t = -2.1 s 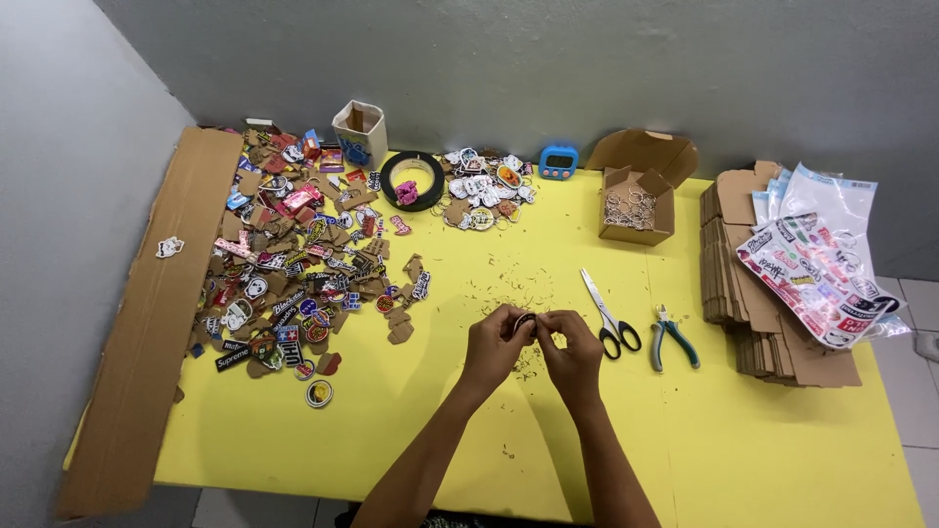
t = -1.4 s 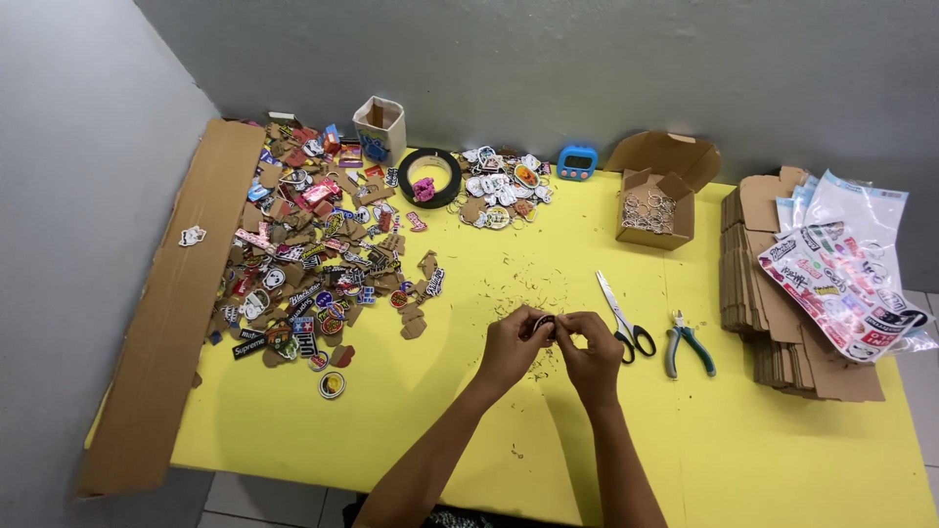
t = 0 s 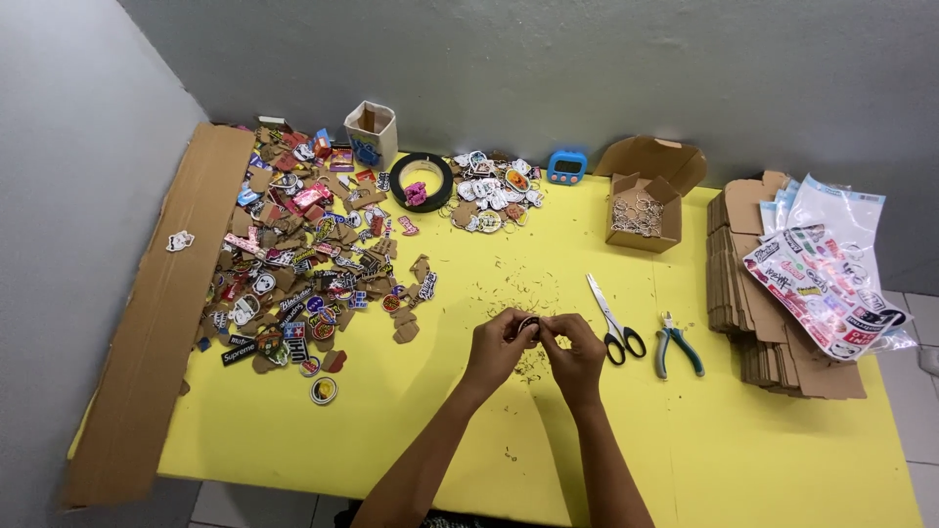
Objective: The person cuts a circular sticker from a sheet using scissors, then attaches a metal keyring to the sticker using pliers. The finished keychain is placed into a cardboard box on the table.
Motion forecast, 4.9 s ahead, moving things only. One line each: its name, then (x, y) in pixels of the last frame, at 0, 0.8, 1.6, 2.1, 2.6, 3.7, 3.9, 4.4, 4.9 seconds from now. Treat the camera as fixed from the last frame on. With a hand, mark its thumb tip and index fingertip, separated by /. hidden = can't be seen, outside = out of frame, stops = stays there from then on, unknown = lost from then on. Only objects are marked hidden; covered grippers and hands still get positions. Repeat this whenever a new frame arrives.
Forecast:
black arch-shaped sticker tag: (528, 326) (515, 320) (513, 338) stops
metal keyring with chain: hidden hidden hidden hidden hidden (657, 202) (653, 198) (643, 202) (626, 235)
left hand: (534, 327)/(536, 321) (513, 316)/(512, 307) (492, 293)/(480, 279) (488, 296)/(481, 286) (490, 295)/(483, 283) (489, 295)/(481, 283) (489, 296)/(481, 284) (489, 296)/(482, 284) (529, 293)/(527, 279)
right hand: (540, 320)/(544, 328) (574, 325)/(574, 313) (618, 280)/(626, 272) (627, 217)/(617, 210) (636, 222)/(636, 219) (659, 204)/(654, 198) (661, 198)/(655, 194) (658, 193)/(641, 188) (638, 228)/(620, 218)

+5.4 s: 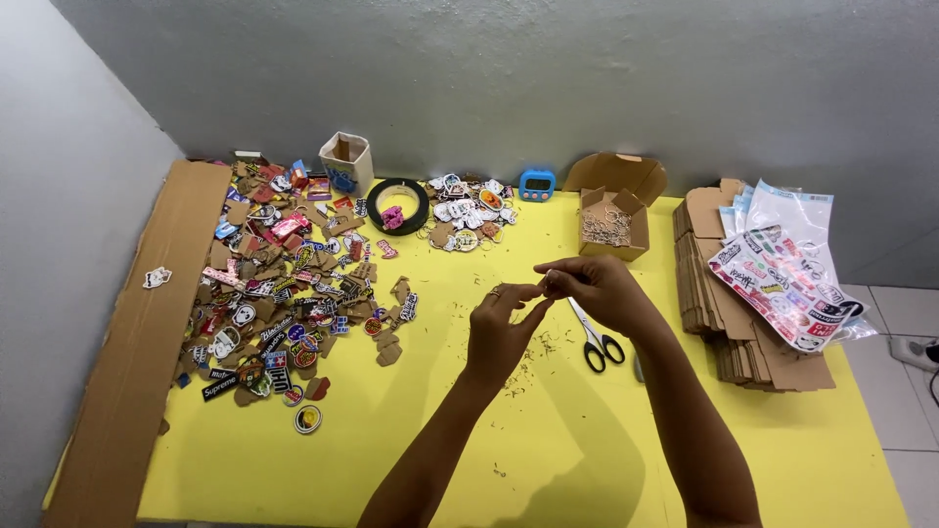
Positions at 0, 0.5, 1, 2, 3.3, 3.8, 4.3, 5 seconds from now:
left hand: (548, 302)/(539, 295) (540, 300)/(539, 295) (535, 302)/(533, 301) (528, 302)/(529, 300) (470, 319)/(452, 304) stops
right hand: (550, 277)/(537, 267) (549, 277)/(538, 273) (558, 276)/(541, 277) (543, 304)/(538, 297) (606, 242)/(607, 239) (597, 245)/(589, 227) (598, 228)/(600, 228) (578, 236)/(575, 221)

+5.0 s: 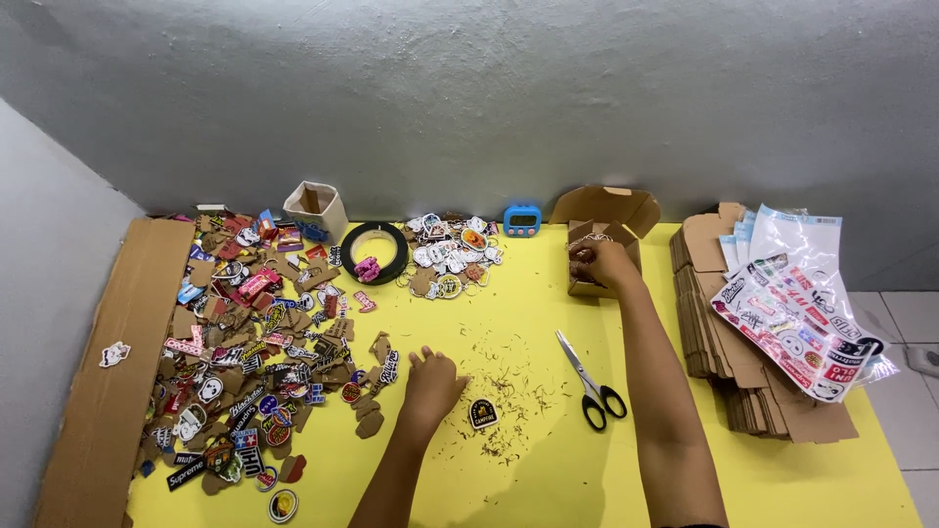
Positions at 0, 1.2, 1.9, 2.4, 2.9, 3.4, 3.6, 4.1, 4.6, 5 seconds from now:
metal keyring with chain: hidden hidden hidden (603, 253) (595, 257) (534, 356) (520, 378) (519, 387) stops
left hand: (467, 380)/(442, 360) (466, 381)/(441, 360) (466, 381)/(441, 361) (468, 381)/(443, 361) (468, 381)/(444, 361) (518, 396)/(501, 366) (525, 402)/(515, 376) (506, 395)/(507, 390) (521, 411)/(512, 390) (517, 411)/(514, 398)
right hand: (575, 271)/(570, 255) (594, 269)/(597, 264) (599, 267)/(600, 265) (606, 247)/(602, 251) (607, 250)/(596, 258) (538, 341)/(533, 354) (520, 371)/(520, 386) (529, 382)/(524, 399) (527, 385)/(529, 407) (531, 385)/(532, 408)

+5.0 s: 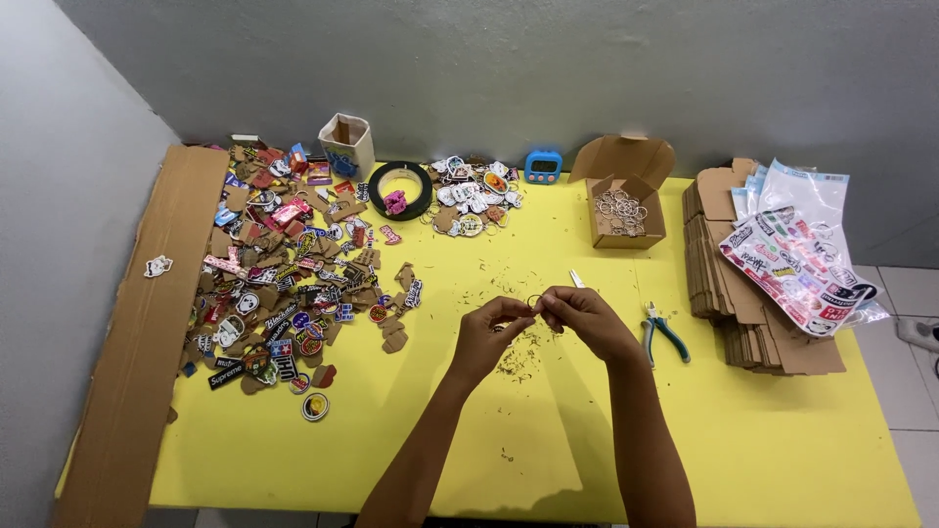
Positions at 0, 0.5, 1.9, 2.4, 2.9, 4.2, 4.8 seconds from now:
metal keyring with chain: (536, 304) (539, 305) (523, 307) (525, 311) (528, 310) (530, 310) (517, 312)
right hand: (546, 297)/(546, 317) (551, 297)/(549, 316) (527, 313)/(525, 307) (528, 316)/(530, 311) (530, 316)/(534, 313) (532, 315)/(535, 314) (571, 317)/(588, 295)

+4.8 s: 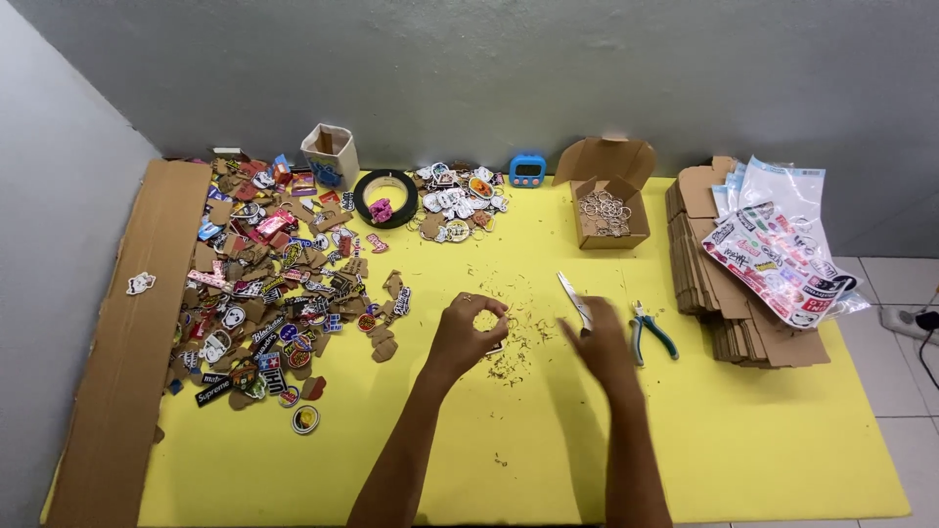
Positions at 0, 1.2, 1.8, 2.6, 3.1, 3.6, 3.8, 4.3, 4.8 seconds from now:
teal-handled pliers: (648, 331) (538, 330) (537, 329) (532, 332) (533, 333) (537, 334) (533, 330) stops
right hand: (561, 321)/(578, 298) (517, 335)/(544, 328) (521, 330)/(546, 323) (520, 327)/(540, 329) (523, 327)/(541, 331) (529, 326)/(548, 329) (517, 327)/(544, 324) (515, 328)/(538, 318) (518, 328)/(536, 319)

